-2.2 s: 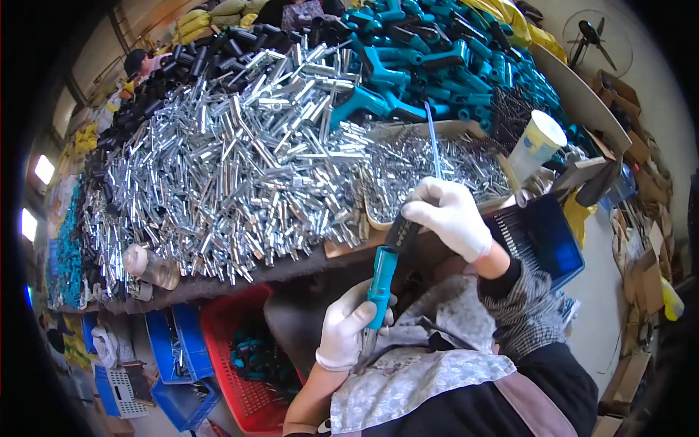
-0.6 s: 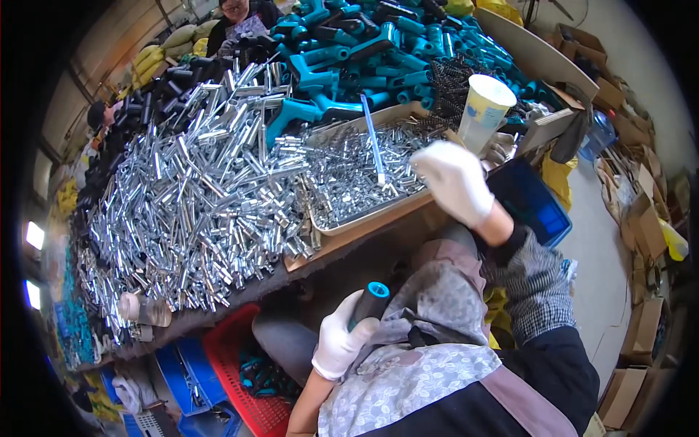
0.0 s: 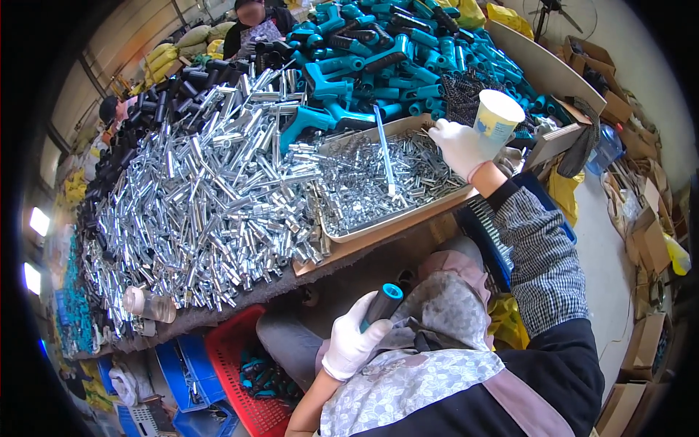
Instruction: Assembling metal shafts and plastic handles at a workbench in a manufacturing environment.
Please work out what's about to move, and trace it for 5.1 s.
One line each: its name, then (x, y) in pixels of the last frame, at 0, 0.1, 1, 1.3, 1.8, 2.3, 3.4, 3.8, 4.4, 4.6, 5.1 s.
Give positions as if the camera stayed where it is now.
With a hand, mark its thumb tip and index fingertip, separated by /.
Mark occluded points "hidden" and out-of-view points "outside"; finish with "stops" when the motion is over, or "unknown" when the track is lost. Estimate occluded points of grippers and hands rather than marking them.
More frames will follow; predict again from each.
teal barrel with metal tube: (381, 308) (380, 308) (340, 311) (325, 298) (345, 301) (348, 318) (336, 334) hidden hidden hidden (351, 357)
black plastic grip sleeve: (381, 308) (380, 308) (352, 296) (326, 296) (345, 301) (351, 311) (349, 327) (330, 327) (330, 332) (327, 343) (363, 348)
dark coil spring: (427, 131) (425, 129) (363, 222) (336, 264) (359, 268) hidden hidden hidden hidden hidden hidden
teal and black pistol handle: (304, 120) (304, 120) (304, 120) (295, 124) (357, 154) (362, 242) (400, 308) (346, 294) (338, 312) (349, 326) (399, 323)
left hand: (393, 323)/(377, 296) (391, 322)/(377, 296) (363, 309)/(339, 281) (341, 307)/(320, 283) (362, 315)/(338, 285) (369, 326)/(345, 298) (349, 342)/(335, 317) (344, 338)/(332, 328) (341, 340)/(332, 331) (344, 342)/(331, 330) (349, 360)/(347, 346)
right hand: (440, 138)/(436, 137) (437, 133)/(435, 131) (346, 274)/(352, 265) (310, 125)/(296, 103) (368, 186)/(359, 159) (363, 269)/(359, 224) (384, 281)/(363, 283) (379, 317)/(359, 306) (365, 346)/(346, 331) (382, 286)/(358, 294) (362, 283)/(358, 285)

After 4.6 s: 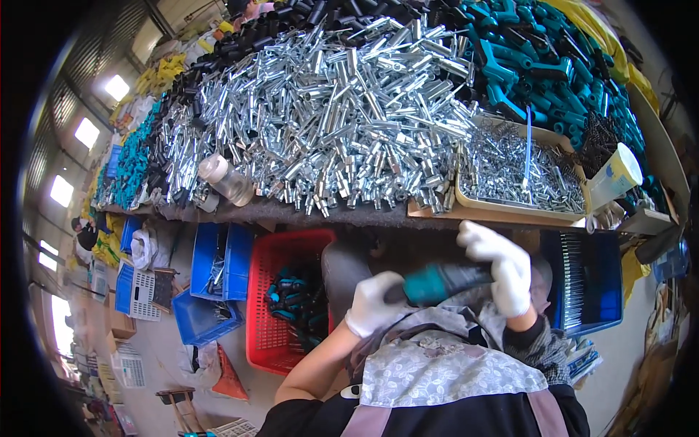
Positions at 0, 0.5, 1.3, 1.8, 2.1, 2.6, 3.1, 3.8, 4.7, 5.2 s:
teal barrel with metal tube: hidden (404, 317) (418, 283) (431, 279) (439, 281) (445, 293) (448, 296) (451, 294) (447, 278) hidden
black plastic grip sleeve: (395, 293) (420, 314) hidden hidden hidden hidden hidden hidden (443, 284) hidden
teal and black pistol handle: (437, 284) (469, 305) (458, 323) (502, 287) (513, 287) (511, 293) (515, 291) (521, 286) (434, 297) (429, 289)
small metal nozzle fitting: hidden hidden (318, 185) (380, 257) (387, 264) (395, 277) (403, 285) (411, 286) hidden hidden
left hand: (411, 299)/(406, 283) (401, 319)/(406, 306) (322, 193)/(317, 172) (388, 260)/(383, 248) (396, 269)/(391, 257) (401, 289)/(396, 268) (403, 298)/(416, 287) (409, 297)/(418, 286) (422, 319)/(428, 286) (422, 311)/(422, 291)
right hand: (497, 257)/(470, 255) (461, 251)/(453, 252) (416, 303)/(407, 281) (428, 292)/(423, 261) (437, 292)/(431, 264) (430, 302)/(432, 284) (432, 306)/(434, 286) (436, 305)/(439, 285) (456, 251)/(453, 256) (418, 294)/(420, 297)

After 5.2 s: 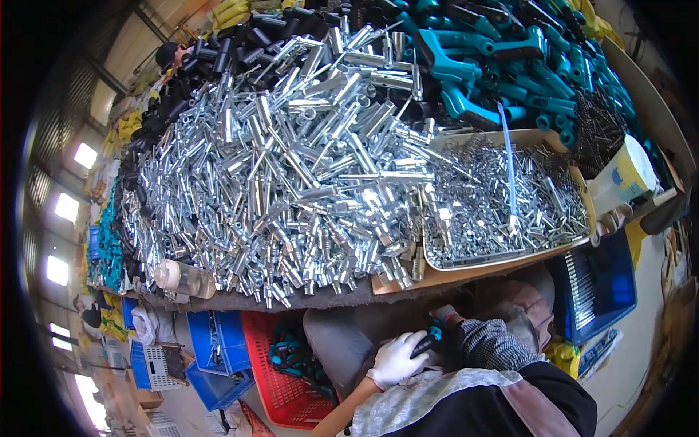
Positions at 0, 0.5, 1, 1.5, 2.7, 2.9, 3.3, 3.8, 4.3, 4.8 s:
teal barrel with metal tube: hidden hidden hidden hidden (356, 327) (282, 322) hidden hidden hidden hidden
black plastic grip sleeve: hidden hidden hidden hidden (341, 334) (274, 333) hidden hidden hidden hidden
teal and black pistol handle: (428, 339) (441, 333) hidden hidden (306, 349) (258, 357) hidden hidden hidden hidden
slotted metal tube: hidden hidden hidden hidden hidden hidden hidden hidden (385, 109) (469, 266)
shiny metal sleeve tube: hidden hidden hidden hidden hidden hidden hidden hidden (362, 143) (397, 286)
left hand: (426, 355)/(423, 332) (445, 344)/(438, 325) (440, 335)/(432, 328) (442, 336)/(436, 324) (313, 376)/(293, 342) (274, 375)/(253, 351) (320, 339)/(314, 326) (298, 319)/(298, 308) (382, 171)/(381, 158) (377, 295)/(380, 286)
right hand: (425, 315)/(428, 315) (437, 326)/(434, 318) (426, 304)/(422, 299) (427, 303)/(421, 299) (482, 281)/(472, 278) (467, 298)/(459, 297) (451, 308)/(444, 306) (468, 238)/(448, 232) (402, 107)/(393, 100) (492, 278)/(492, 259)

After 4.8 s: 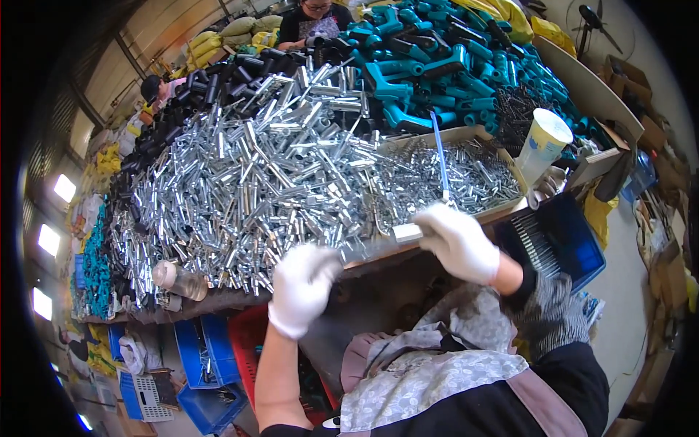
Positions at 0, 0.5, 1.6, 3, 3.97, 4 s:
slotted metal tube: (402, 234) (417, 296) (387, 326) (390, 288) hidden hidden
shiny metal sleeve tube: (347, 256) (388, 305) (361, 323) (356, 261) (364, 178) (368, 177)
thin blue stick brush: (441, 156) (441, 156) (438, 148) (439, 182) stops
left hand: (334, 265)/(334, 257) (375, 314)/(373, 308) (380, 327)/(366, 308) (345, 250)/(347, 234) (384, 166)/(387, 160) (384, 169)/(385, 162)
right hand: (425, 242)/(419, 224) (434, 302)/(424, 286) (454, 133)/(455, 127) (464, 83)/(459, 79) (423, 166)/(407, 165) (427, 160)/(407, 169)

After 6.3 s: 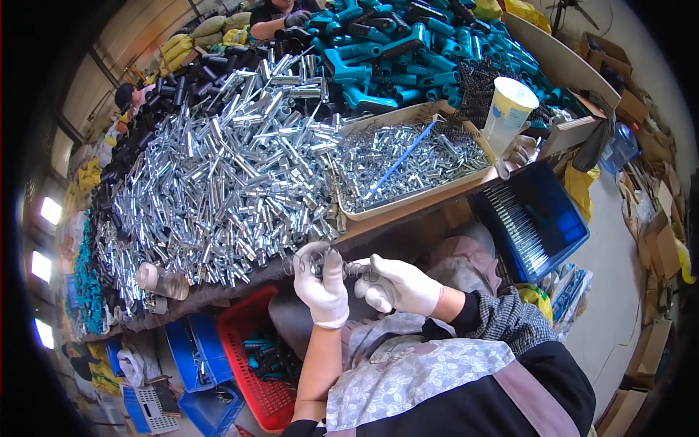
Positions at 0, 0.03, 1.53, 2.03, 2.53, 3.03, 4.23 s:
slotted metal tube: hidden hidden (336, 297) (356, 282) (388, 296) (389, 299) (334, 271)
shiny metal sleeve tube: (320, 265) (321, 265) (306, 286) (324, 283) (370, 305) (368, 310) (326, 298)
dark coil spring: (355, 268) (354, 269) (378, 286) (374, 282) (388, 286) (401, 290) (336, 252)
thin metal plunger rod: hidden hidden hidden hidden hidden (525, 257) (370, 287)
left hand: (331, 249)/(322, 244) (332, 252)/(322, 246) (273, 265)/(292, 255) (293, 279)/(304, 259) (384, 311)/(380, 289) (380, 312)/(376, 300) (337, 293)/(324, 278)
right hand: (372, 263)/(355, 259) (372, 263)/(355, 258) (401, 282)/(390, 274) (384, 283)/(370, 275) (403, 298)/(387, 284) (530, 251)/(526, 249) (377, 293)/(365, 281)

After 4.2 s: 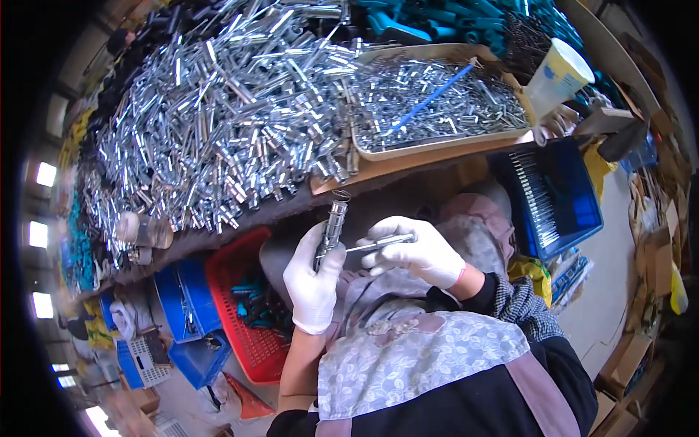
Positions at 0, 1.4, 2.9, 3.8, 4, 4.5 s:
slotted metal tube: (336, 221) (370, 262) (388, 278) (384, 258) (388, 258) (380, 255)
shiny metal sleeve tube: (324, 252) (341, 283) (356, 294) (355, 279) (358, 275) (354, 272)
dark coil spring: (341, 198) (388, 244) hidden hidden hidden hidden
thin metal plunger rod: (378, 244) (430, 218) (410, 265) (400, 246) (405, 247) hidden
left hand: (339, 247)/(324, 227) (360, 283)/(354, 258) (377, 294)/(373, 273) (374, 277)/(365, 258) (372, 281)/(369, 260) (365, 275)/(362, 258)
right hand: (386, 252)/(372, 235) (448, 217)/(446, 211) (409, 279)/(408, 258) (412, 269)/(400, 245) (415, 270)/(400, 248) (424, 228)/(408, 217)

